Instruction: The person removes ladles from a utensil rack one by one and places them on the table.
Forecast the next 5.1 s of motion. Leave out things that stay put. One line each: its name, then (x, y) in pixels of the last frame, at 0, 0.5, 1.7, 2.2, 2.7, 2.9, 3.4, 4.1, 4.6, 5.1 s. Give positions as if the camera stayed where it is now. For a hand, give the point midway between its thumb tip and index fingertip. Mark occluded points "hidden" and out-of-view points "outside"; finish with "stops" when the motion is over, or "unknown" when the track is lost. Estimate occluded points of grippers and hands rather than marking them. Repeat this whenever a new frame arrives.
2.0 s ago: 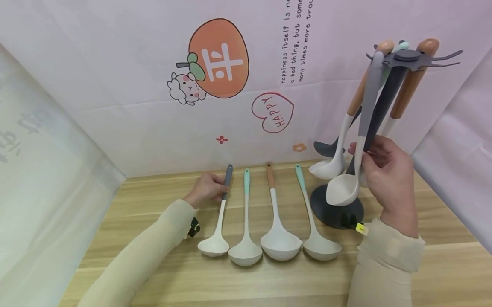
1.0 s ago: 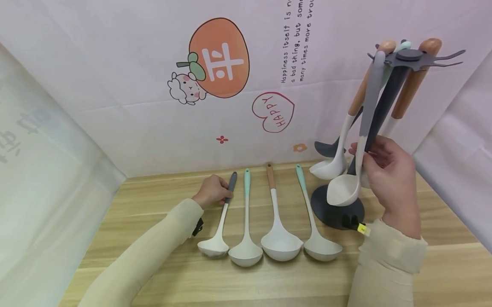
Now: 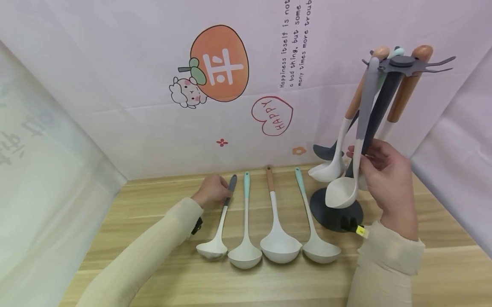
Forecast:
white ladle with light gray handle: (361, 139) (361, 139) (360, 139) (355, 137) (348, 138) (345, 135) (332, 136) (294, 142) (259, 151) (229, 155)
left hand: (236, 192) (273, 173) (366, 116) (364, 115) (358, 114) (352, 111) (338, 112) (299, 119) (262, 128) (229, 132)

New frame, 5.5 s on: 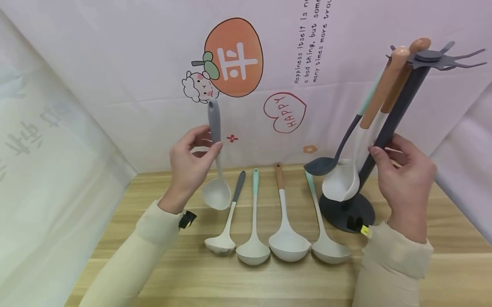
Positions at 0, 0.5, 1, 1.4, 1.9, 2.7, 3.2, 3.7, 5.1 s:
white ladle with light gray handle: (218, 157) (208, 174) (198, 188) (200, 196) (204, 205) (205, 216) stops
left hand: (222, 136) (216, 148) (208, 162) (209, 170) (213, 180) (218, 194) stops

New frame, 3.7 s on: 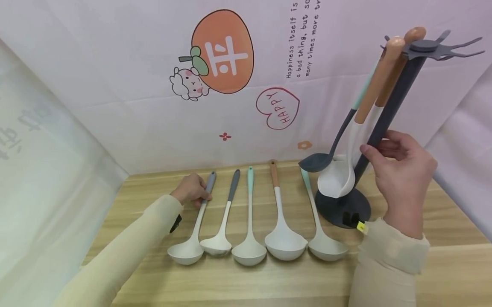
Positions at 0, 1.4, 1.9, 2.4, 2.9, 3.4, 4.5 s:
white ladle with light gray handle: (200, 217) (198, 218) (198, 218) (198, 220) (212, 188) stops
white spouted ladle with wooden handle: (358, 124) (358, 124) (358, 124) (358, 124) (358, 124) (358, 124) (387, 133)
left hand: (213, 197) (213, 197) (213, 197) (213, 198) (232, 174) (294, 138) (396, 81)

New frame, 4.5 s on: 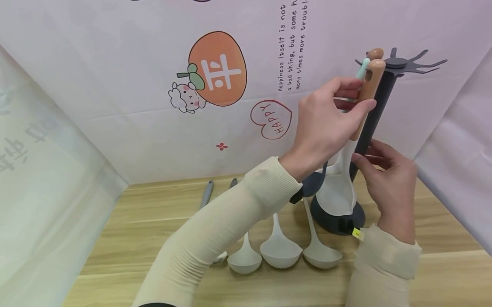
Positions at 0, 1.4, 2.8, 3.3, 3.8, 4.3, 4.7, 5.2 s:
white spouted ladle with wooden handle: (352, 141) (347, 140) (306, 167) (275, 167) (234, 163) (200, 161) (178, 171) (156, 193)
left hand: (372, 93) (364, 90) (320, 124) (282, 126) (236, 128) (197, 128) (182, 135) (168, 151)

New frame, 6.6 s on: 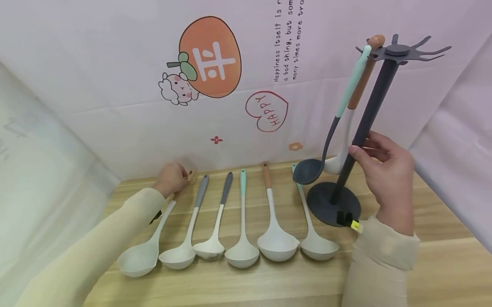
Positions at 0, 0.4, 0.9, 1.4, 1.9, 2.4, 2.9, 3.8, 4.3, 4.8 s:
white spouted ladle with wooden handle: (167, 213) (171, 214) (168, 219) (165, 223) (159, 225) stops
left hand: (192, 180) (194, 183) (195, 185) (195, 185) (194, 185) (193, 185) (193, 185) stops

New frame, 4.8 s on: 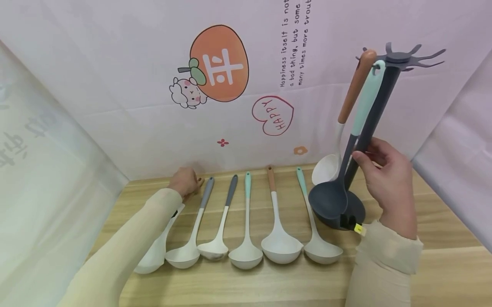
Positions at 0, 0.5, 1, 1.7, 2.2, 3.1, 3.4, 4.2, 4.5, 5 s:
dark ladle with mint handle: (354, 137) (354, 137) (354, 137) (354, 137) (354, 137) (356, 138) (355, 136) (342, 139) (320, 142) (270, 147)
left hand: (202, 189) (201, 183) (221, 172) (305, 138) (358, 105) (374, 97) (374, 95) (358, 97) (334, 100) (280, 109)

